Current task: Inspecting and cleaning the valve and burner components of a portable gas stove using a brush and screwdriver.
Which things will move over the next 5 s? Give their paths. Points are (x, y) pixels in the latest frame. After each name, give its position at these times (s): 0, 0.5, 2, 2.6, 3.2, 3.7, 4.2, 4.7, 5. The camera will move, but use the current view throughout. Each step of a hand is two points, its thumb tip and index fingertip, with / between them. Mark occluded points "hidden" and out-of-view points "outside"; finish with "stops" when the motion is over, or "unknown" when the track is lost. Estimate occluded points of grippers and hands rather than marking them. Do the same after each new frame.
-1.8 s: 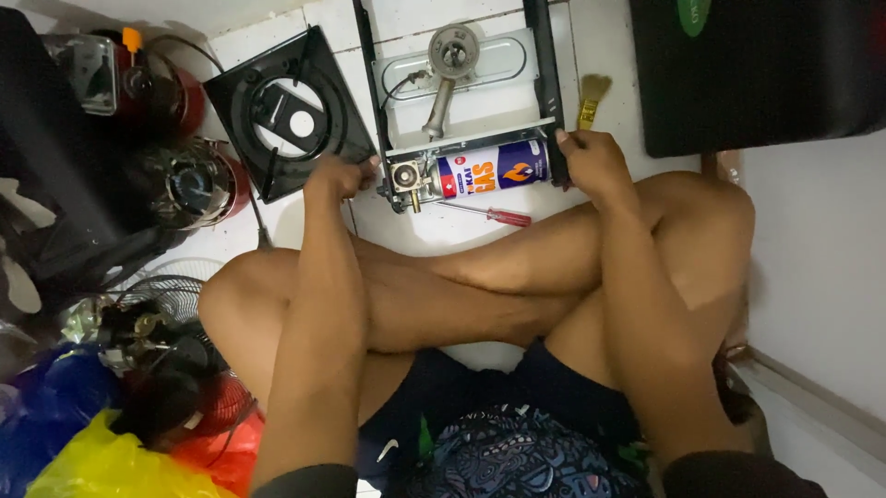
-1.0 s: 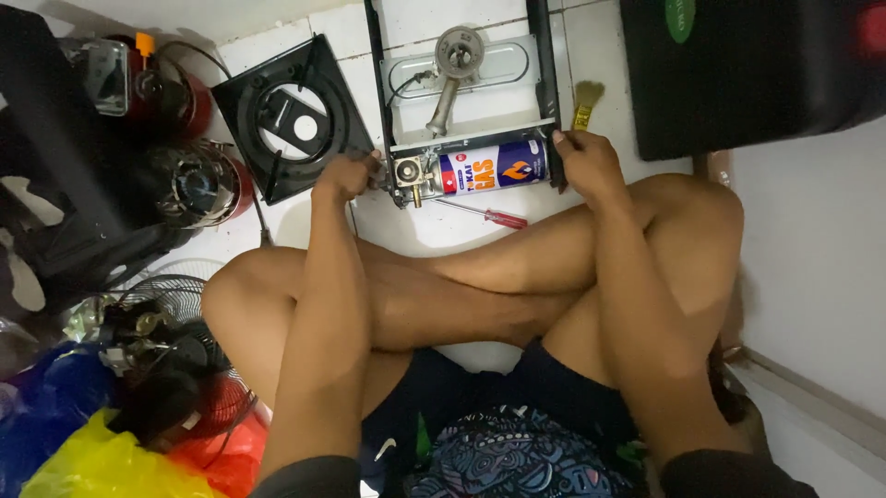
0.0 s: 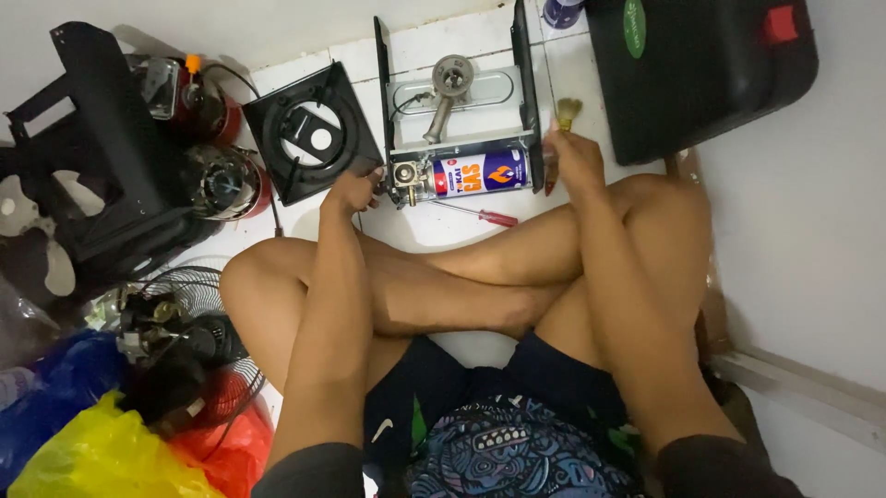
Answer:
purple and white gas canister with orange lettering: (478, 174) (478, 174) (478, 174) (473, 177) (500, 149) (479, 171) (316, 188) (503, 186) (601, 34)
small black stove knob: (379, 177) (378, 180) hidden hidden hidden (439, 175) hidden hidden hidden
left hand: (379, 173)/(375, 174) (377, 168)/(375, 179) (391, 153)/(376, 177) (377, 148)/(378, 172) (370, 148)/(364, 160) (479, 190)/(444, 142) (344, 217)/(313, 179) (351, 146)/(369, 137) (374, 161)/(369, 153)
right hand: (547, 128)/(543, 141) (553, 128)/(546, 141) (537, 139)/(545, 150) (484, 194)/(487, 154) (511, 176)/(521, 129) (504, 179)/(499, 167) (551, 132)/(536, 126) (488, 180)/(490, 157) (574, 35)/outside

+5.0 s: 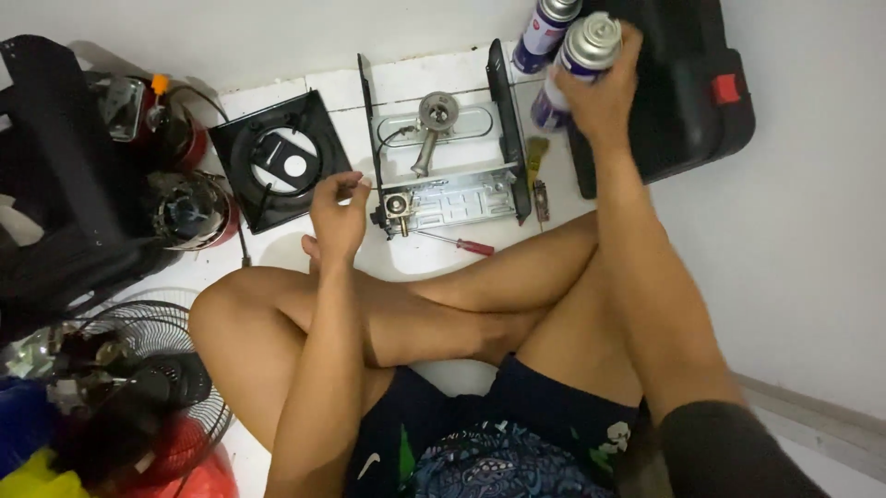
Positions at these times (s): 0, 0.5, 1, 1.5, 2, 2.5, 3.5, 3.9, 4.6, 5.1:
purple and white gas canister with orange lettering: (574, 72) (543, 63) (553, 72) stops
small black stove knob: hidden hidden (345, 209) (364, 263) hidden hidden (375, 203) (369, 199) (308, 182) (301, 151)
left hand: (363, 186)/(358, 178) (378, 188)/(371, 181) (365, 190)/(365, 184) (371, 224)/(377, 217) (355, 357)/(362, 338) (344, 234)/(351, 221) (381, 216)/(382, 206) (368, 213)/(370, 207) (281, 183)/(297, 180) (307, 150)/(302, 152)
right hand: (552, 72)/(609, 25) (537, 72)/(587, 15) (520, 193)/(521, 181) (471, 273)/(482, 258) (500, 261)/(511, 245) (518, 315)/(537, 294) (527, 192)/(547, 173) (525, 195)/(536, 185) (527, 205)/(538, 199) (536, 209)/(548, 199)

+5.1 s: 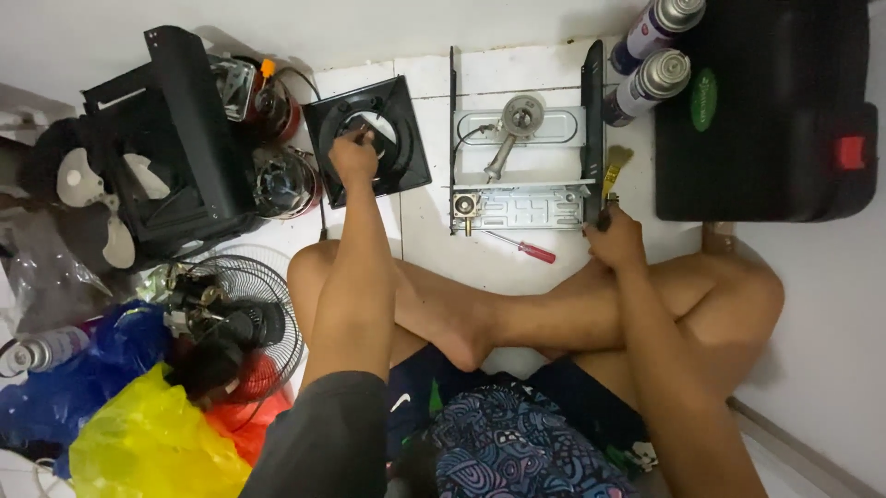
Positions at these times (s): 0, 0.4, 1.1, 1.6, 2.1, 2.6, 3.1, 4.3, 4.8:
left hand: (368, 132)/(363, 133) (380, 170)/(374, 166) (428, 196)/(414, 184) (435, 196)/(430, 189) (435, 204)/(430, 192) (438, 203)/(432, 194) (434, 201)/(431, 191) (426, 199)/(428, 186) (427, 198)/(430, 188)
right hand: (586, 226)/(600, 215) (588, 223)/(603, 212) (585, 197)/(612, 181) (579, 193)/(590, 188) (584, 192)/(594, 186) (597, 175)/(584, 183) (579, 183)/(579, 192) (574, 211)/(571, 197) (572, 215)/(563, 193)

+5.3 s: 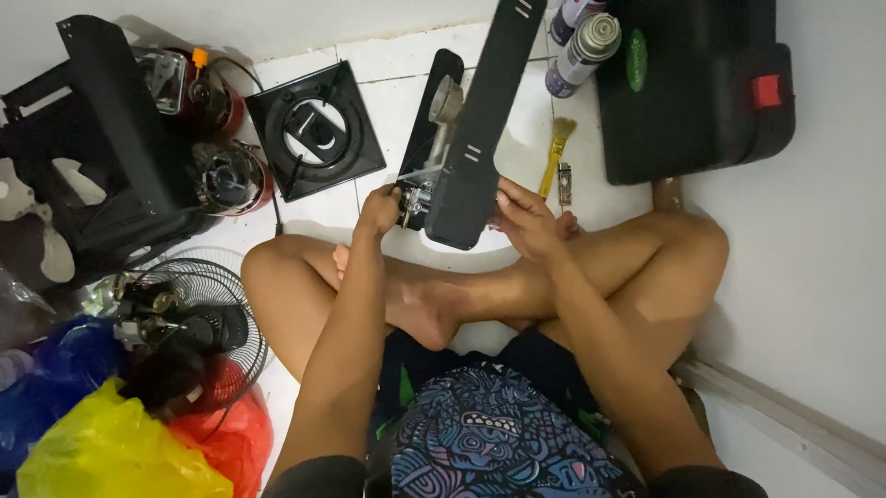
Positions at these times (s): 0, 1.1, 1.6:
portable gas stove frame with burner: (460, 138) (454, 116) (445, 118)
left hand: (397, 190)/(394, 187) (407, 188)/(410, 193) (340, 219)/(351, 224)
right hand: (500, 200)/(488, 171) (421, 220)/(455, 163) (435, 147)/(486, 101)

